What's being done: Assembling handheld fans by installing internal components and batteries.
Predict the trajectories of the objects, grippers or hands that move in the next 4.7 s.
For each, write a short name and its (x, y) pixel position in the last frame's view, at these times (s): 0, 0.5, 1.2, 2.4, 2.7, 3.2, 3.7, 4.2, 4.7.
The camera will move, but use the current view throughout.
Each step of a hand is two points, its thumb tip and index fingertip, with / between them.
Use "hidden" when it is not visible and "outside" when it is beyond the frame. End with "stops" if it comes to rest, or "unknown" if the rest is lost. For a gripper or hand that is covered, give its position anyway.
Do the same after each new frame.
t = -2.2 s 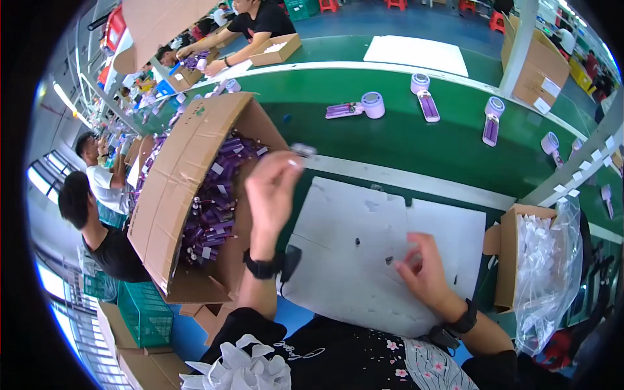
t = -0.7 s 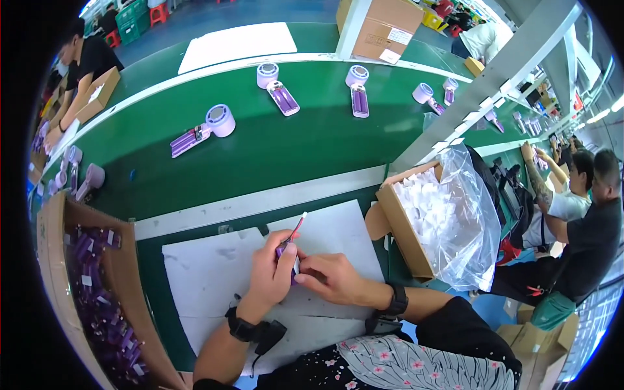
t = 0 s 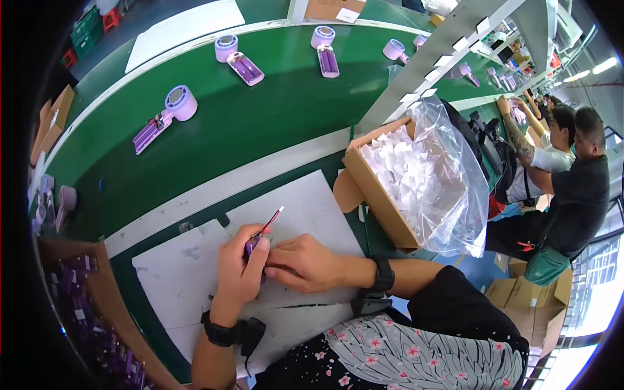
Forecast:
purple battery pack with wires: (255, 252) (262, 257) (294, 243) (289, 240) (289, 238) stops
left hand: (263, 241)/(264, 233) (271, 250)/(270, 241) (302, 237)/(302, 228) (304, 231)/(302, 220) stops
right hand: (271, 275)/(274, 269) (274, 278)/(274, 272) (305, 271)/(300, 268) (307, 251)/(304, 249) (306, 250)/(302, 246) (305, 249)/(299, 242) (303, 250)/(298, 242) (303, 250)/(297, 240) (303, 248)/(295, 233)

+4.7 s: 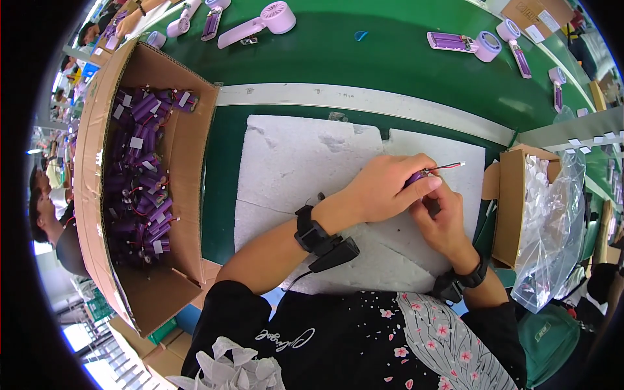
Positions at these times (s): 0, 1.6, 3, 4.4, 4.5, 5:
left hand: (435, 183)/(433, 172) (435, 181)/(431, 171) (436, 170)/(430, 166) stops
right hand: (413, 201)/(416, 184) (415, 196)/(418, 173) (421, 192)/(426, 186) stops

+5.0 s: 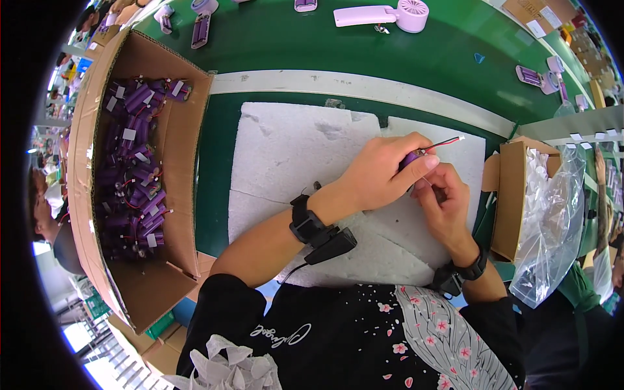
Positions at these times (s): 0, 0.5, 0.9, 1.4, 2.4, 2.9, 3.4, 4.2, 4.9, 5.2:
purple battery pack with wires: (410, 162) (411, 165) (412, 166) (410, 164) (408, 161) (408, 166) (409, 166) (410, 166) (398, 153) (410, 144)
left hand: (434, 160)/(429, 153) (434, 165)/(429, 157) (434, 166)/(429, 158) (434, 164)/(429, 157) (435, 161)/(427, 154) (434, 171)/(425, 160) (436, 171)/(426, 158) (436, 173)/(427, 160) (414, 130)/(414, 139) (416, 116)/(423, 125)
right hand: (419, 182)/(421, 173) (416, 184)/(419, 168) (414, 186)/(419, 168) (416, 183)/(420, 164) (417, 182)/(419, 172) (410, 187)/(416, 177) (409, 185)/(418, 176) (410, 186)/(416, 180) (489, 176)/(488, 168) (554, 204)/(564, 180)

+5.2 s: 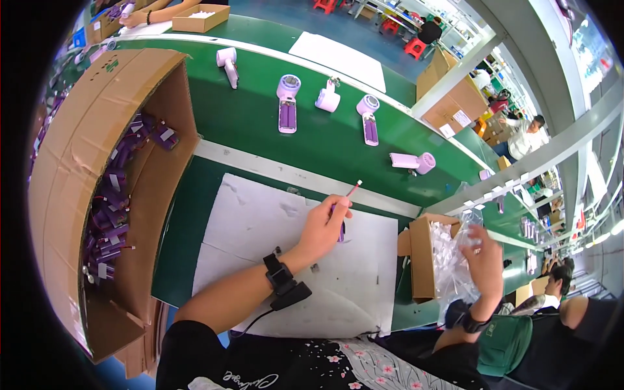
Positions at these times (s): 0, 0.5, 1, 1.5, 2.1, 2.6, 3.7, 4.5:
purple battery pack with wires: (339, 224) (348, 220) (344, 208) (335, 208) (339, 209) (320, 186) (336, 260) (348, 272)
lilac handheld fan body: (413, 162) (422, 166) (397, 212) (404, 227) stops
lilac handheld fan body with open handle: (329, 97) (329, 97) (329, 97) (329, 97) (381, 97) (348, 261) (327, 258) (336, 244)
small green circuit board: (335, 81) hidden hidden hidden hidden hidden hidden (338, 238)
left hand: (345, 203)/(349, 210) (352, 201)/(355, 206) (351, 197)/(352, 202) (343, 193)/(343, 196) (349, 193)/(350, 191) (320, 171)/(323, 168) (321, 258)/(322, 236) (300, 268)/(312, 259)
right hand: (461, 249)/(466, 231) (414, 175)/(408, 156) (410, 230)/(393, 221) (389, 171)/(385, 150) (391, 98)/(412, 81) (375, 212)/(371, 193) (325, 269)/(331, 244) (332, 267)/(343, 255)

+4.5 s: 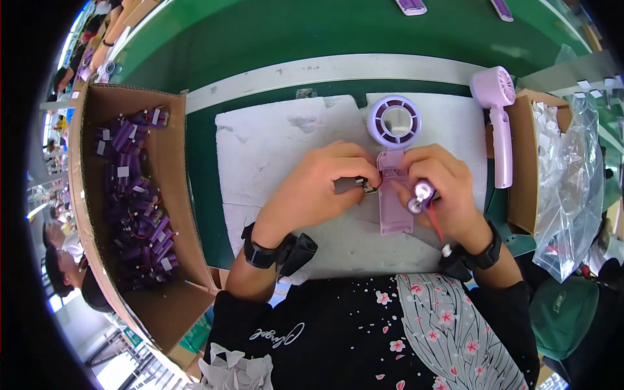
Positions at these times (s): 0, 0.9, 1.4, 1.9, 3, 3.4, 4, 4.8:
purple battery pack with wires: (421, 196) (397, 204) (433, 195) (438, 181) (431, 196) stops
small green circuit board: (368, 185) (374, 181) (373, 181) (364, 170) (368, 173) (371, 166) (371, 163) (380, 163)
left hand: (359, 194)/(370, 182) (360, 193)/(375, 184) (368, 196)/(381, 181) (366, 191)/(375, 177) (369, 192)/(379, 169) (366, 188)/(368, 161) (366, 183)/(371, 160) (369, 184)/(381, 155)
right hand: (402, 187)/(412, 175) (399, 202)/(394, 187) (394, 201)/(411, 172) (416, 174)/(418, 148) (399, 193)/(395, 180) stops

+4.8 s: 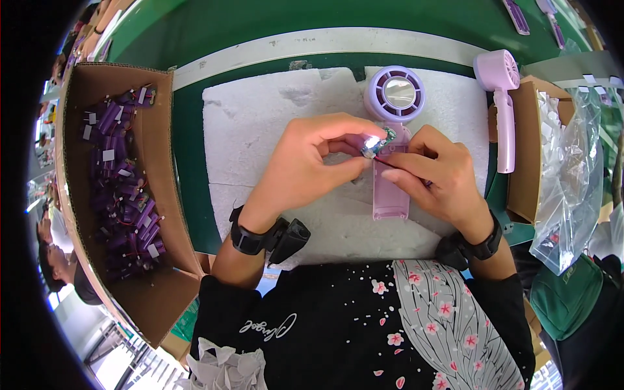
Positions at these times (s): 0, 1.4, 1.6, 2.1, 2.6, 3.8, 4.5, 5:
purple battery pack with wires: (427, 179) (425, 164) (425, 164) (442, 166) (440, 171) (441, 186) (421, 193) (420, 191)
lilac handheld fan body with open handle: (394, 142) (398, 142) (397, 141) (402, 142) (400, 141) (399, 141) (376, 122) (376, 121)
small green circuit board: (377, 142) (401, 145) (402, 144) (405, 146) (403, 152) (403, 154) (376, 133) (381, 134)
left hand: (364, 164)/(378, 133) (372, 156)/(387, 136) (372, 156)/(388, 137) (381, 162)/(395, 134) (384, 160)/(400, 137) (377, 155)/(407, 141) (364, 146)/(385, 124) (366, 146)/(387, 122)
right hand: (397, 170)/(394, 158) (396, 156)/(401, 130) (397, 156)/(401, 130) (414, 154)/(416, 135) (413, 159)/(413, 142) (413, 176)/(423, 156) (434, 244)/(398, 149) (432, 232)/(404, 150)

